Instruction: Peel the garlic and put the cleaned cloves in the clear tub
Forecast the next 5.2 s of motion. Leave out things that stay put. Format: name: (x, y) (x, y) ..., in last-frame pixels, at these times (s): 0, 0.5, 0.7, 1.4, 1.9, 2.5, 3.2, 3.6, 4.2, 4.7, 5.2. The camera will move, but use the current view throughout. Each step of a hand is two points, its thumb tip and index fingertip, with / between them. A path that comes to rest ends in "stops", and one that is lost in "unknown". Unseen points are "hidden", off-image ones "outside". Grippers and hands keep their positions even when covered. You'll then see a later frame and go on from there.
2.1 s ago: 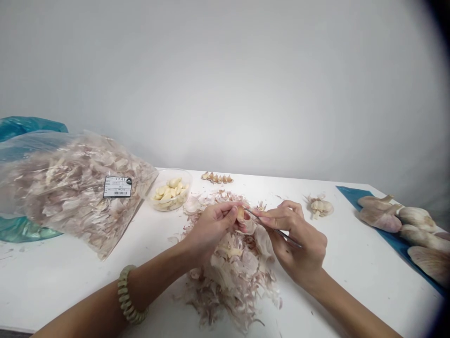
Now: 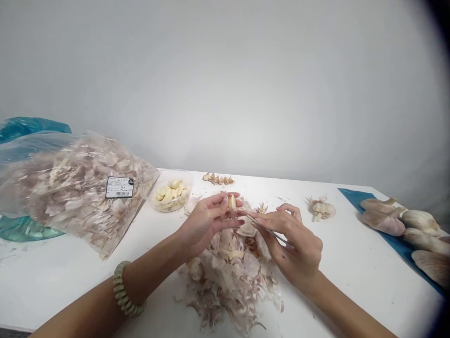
garlic clove: (232, 202) (233, 204) (233, 203) (242, 211) (243, 212) (243, 214) (238, 207) (235, 204) (230, 200) (230, 199) (236, 206)
slim metal tweezers: (268, 230) (270, 226) (275, 224) (279, 215) (279, 214) (277, 211) (275, 214) (273, 215) (275, 217) (279, 210) (279, 206)
left hand: (232, 199)/(240, 198) (235, 199)/(241, 207) (234, 199)/(240, 206) (245, 212)/(243, 205) (246, 213)/(245, 205) (248, 216)/(244, 207) (241, 207)/(237, 202) (234, 202)/(235, 197) (229, 197)/(235, 194) (230, 198)/(237, 195) (237, 202)/(245, 201)
right hand: (263, 223)/(258, 226) (262, 223)/(259, 222) (262, 222)/(260, 218) (265, 219)/(267, 210) (265, 218)/(267, 211) (264, 215)/(268, 210) (264, 216)/(267, 213) (264, 217)/(267, 214) (264, 220)/(268, 216) (268, 212)/(272, 208) (268, 208)/(272, 203)

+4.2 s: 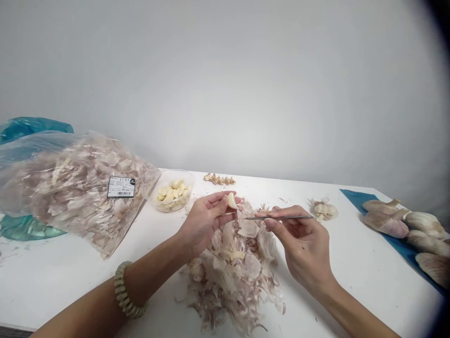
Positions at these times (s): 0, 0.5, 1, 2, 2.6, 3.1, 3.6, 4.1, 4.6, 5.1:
garlic clove: (231, 201) (232, 200) (238, 207) (240, 209) (239, 209) (240, 210) (240, 210) (236, 206) (237, 206) (239, 209)
slim metal tweezers: (277, 218) (281, 211) (282, 207) (275, 211) (275, 212) (276, 212) (277, 213) (275, 216) stops
left hand: (231, 198)/(236, 194) (232, 199)/(238, 195) (238, 202)/(247, 202) (239, 204)/(242, 201) (241, 203)/(244, 201) (242, 205)/(244, 201) (242, 204)/(244, 201) (237, 199)/(242, 199) (238, 200)/(245, 202) (241, 202)/(245, 202)
right hand: (267, 221)/(270, 217) (270, 213)/(274, 209) (270, 209)/(274, 203) (264, 213)/(266, 206) (266, 216)/(263, 209) (266, 214)/(264, 209) (267, 215)/(266, 212) (265, 219)/(265, 216) stops

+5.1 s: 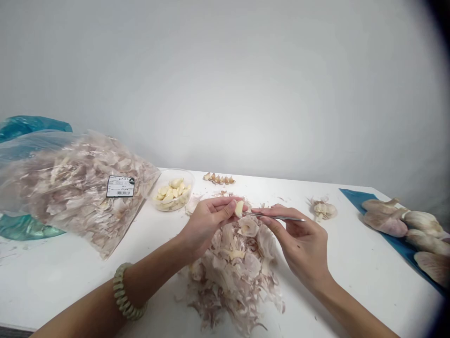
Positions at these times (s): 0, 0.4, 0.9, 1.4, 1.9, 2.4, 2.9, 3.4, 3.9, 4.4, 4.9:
garlic clove: (239, 208) (239, 209) (236, 206) (230, 200) (236, 205) stops
slim metal tweezers: (275, 217) (276, 218) (276, 220) (276, 220) (274, 221) (276, 230) (278, 224) (280, 225) (286, 225) (285, 220) (278, 214)
left hand: (240, 201)/(244, 201) (240, 202)/(245, 201) (238, 199)/(243, 204) (232, 195)/(236, 192) (237, 199)/(244, 204) (237, 201)/(246, 207) (237, 201)/(245, 207) (239, 203)/(248, 212) (241, 205)/(246, 205) (244, 207)/(236, 200) (243, 203)/(238, 199)
right hand: (263, 220)/(262, 214) (265, 220)/(264, 215) (264, 223)/(264, 220) (264, 222)/(262, 219) (263, 224)/(260, 218) (261, 229)/(261, 226) (264, 226)/(266, 220) (266, 227)/(267, 223) (274, 225)/(274, 226) (272, 219)/(272, 218) (269, 215)/(267, 214)

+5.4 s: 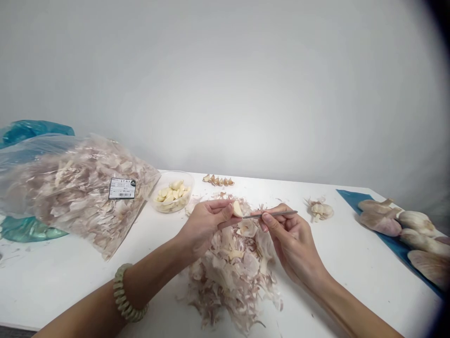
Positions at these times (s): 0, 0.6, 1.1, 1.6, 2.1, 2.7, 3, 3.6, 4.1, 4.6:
garlic clove: (237, 208) (240, 215) (237, 208) (237, 210) (242, 211) (243, 214) (243, 217) (240, 213) (240, 211) (238, 209)
left hand: (240, 206)/(239, 207) (241, 212)/(242, 207) (236, 205)/(238, 202) (242, 207)/(240, 204) (245, 211)/(242, 198) (248, 221)/(249, 210) (244, 221)/(250, 217) (243, 214)/(244, 217) (243, 212)/(245, 213) (241, 208)/(243, 208)
right hand: (263, 214)/(261, 217) (263, 207)/(263, 216) (264, 210)/(263, 214) (263, 212)/(263, 215) (266, 207)/(266, 211) (267, 206)/(267, 211) (263, 207)/(264, 211) (264, 207)/(264, 209) (265, 211)/(265, 212) (266, 213)/(265, 215)

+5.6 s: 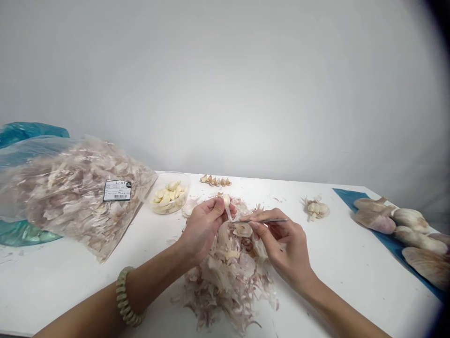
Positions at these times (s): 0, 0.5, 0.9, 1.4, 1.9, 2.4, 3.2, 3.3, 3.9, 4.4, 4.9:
garlic clove: (226, 200) (213, 190) (224, 197) (232, 208) (230, 207) (229, 203) (237, 218) stops
slim metal tweezers: (259, 222) (251, 233) (259, 208) (261, 206) (261, 206) (266, 205) (250, 217) (250, 217) (248, 218) (269, 206) (268, 208)
left hand: (225, 197)/(231, 208) (213, 187)/(220, 194) (223, 193)/(234, 198) (234, 204)/(243, 209) (233, 204)/(238, 210) (234, 202)/(236, 201) (248, 225)/(245, 217) (247, 226)/(246, 215) (243, 217)/(237, 210) (246, 222)/(240, 213) (243, 221)/(238, 212)
right hand: (253, 222)/(249, 222) (245, 235)/(237, 234) (253, 207)/(253, 210) (255, 206)/(254, 206) (256, 206)/(256, 205) (259, 204)/(258, 206) (244, 219)/(237, 212) (243, 220)/(239, 216) (245, 217)/(239, 217) (265, 207)/(262, 202) (261, 210)/(259, 204)

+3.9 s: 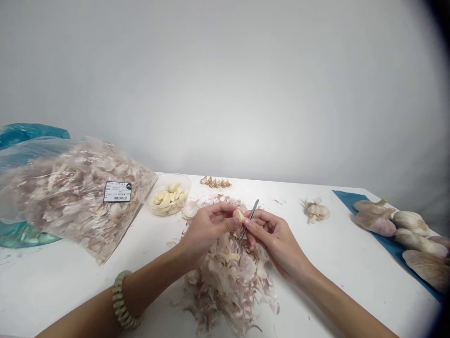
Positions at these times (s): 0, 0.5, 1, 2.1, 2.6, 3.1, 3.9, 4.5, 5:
slim metal tweezers: (249, 221) (270, 208) (268, 211) stops
right hand: (245, 219)/(240, 219) (265, 210)/(262, 204) (261, 213)/(260, 206) (260, 215)/(260, 211) (262, 216)/(261, 211) (261, 210)/(259, 210) stops

